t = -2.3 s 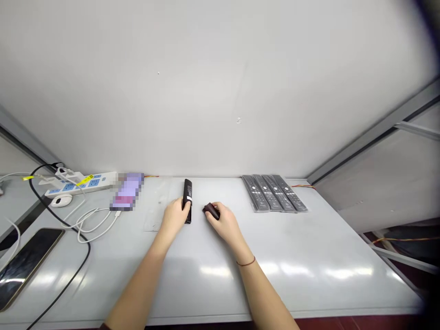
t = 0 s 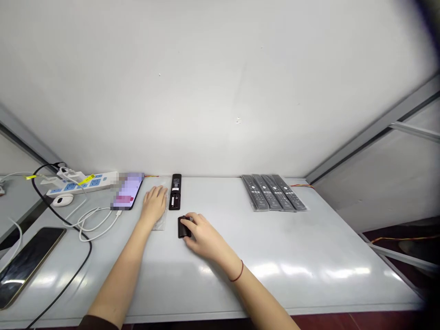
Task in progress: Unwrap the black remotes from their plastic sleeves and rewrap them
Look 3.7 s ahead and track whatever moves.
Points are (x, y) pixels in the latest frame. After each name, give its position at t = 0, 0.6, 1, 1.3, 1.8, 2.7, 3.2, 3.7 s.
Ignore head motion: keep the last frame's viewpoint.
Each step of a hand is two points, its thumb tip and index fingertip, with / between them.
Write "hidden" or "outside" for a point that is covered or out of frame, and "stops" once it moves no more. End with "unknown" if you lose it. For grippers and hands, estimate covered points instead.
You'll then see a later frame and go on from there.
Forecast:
black battery cover: (184, 226) (172, 219) stops
black remote with buttons: (254, 192) (254, 192) (254, 192) (255, 193) (244, 195) (197, 191) (198, 210) (201, 209)
clear plastic sleeve: (254, 192) (254, 192) (254, 192) (255, 193) (244, 195) (197, 194) (194, 195) (197, 190)
left hand: (164, 195)/(167, 188) (167, 198)/(170, 190) (164, 197)/(171, 191) (171, 192)/(180, 187) (205, 204)/(211, 201) (189, 191)/(191, 184) (183, 188)/(185, 181) (189, 190)/(199, 188)
right hand: (190, 235)/(180, 222) (174, 229)/(171, 215) (201, 209)/(199, 199) (253, 202)/(258, 199) (237, 203)/(246, 198) (197, 219)/(194, 215) (194, 229)/(193, 226) (196, 227)/(194, 219)

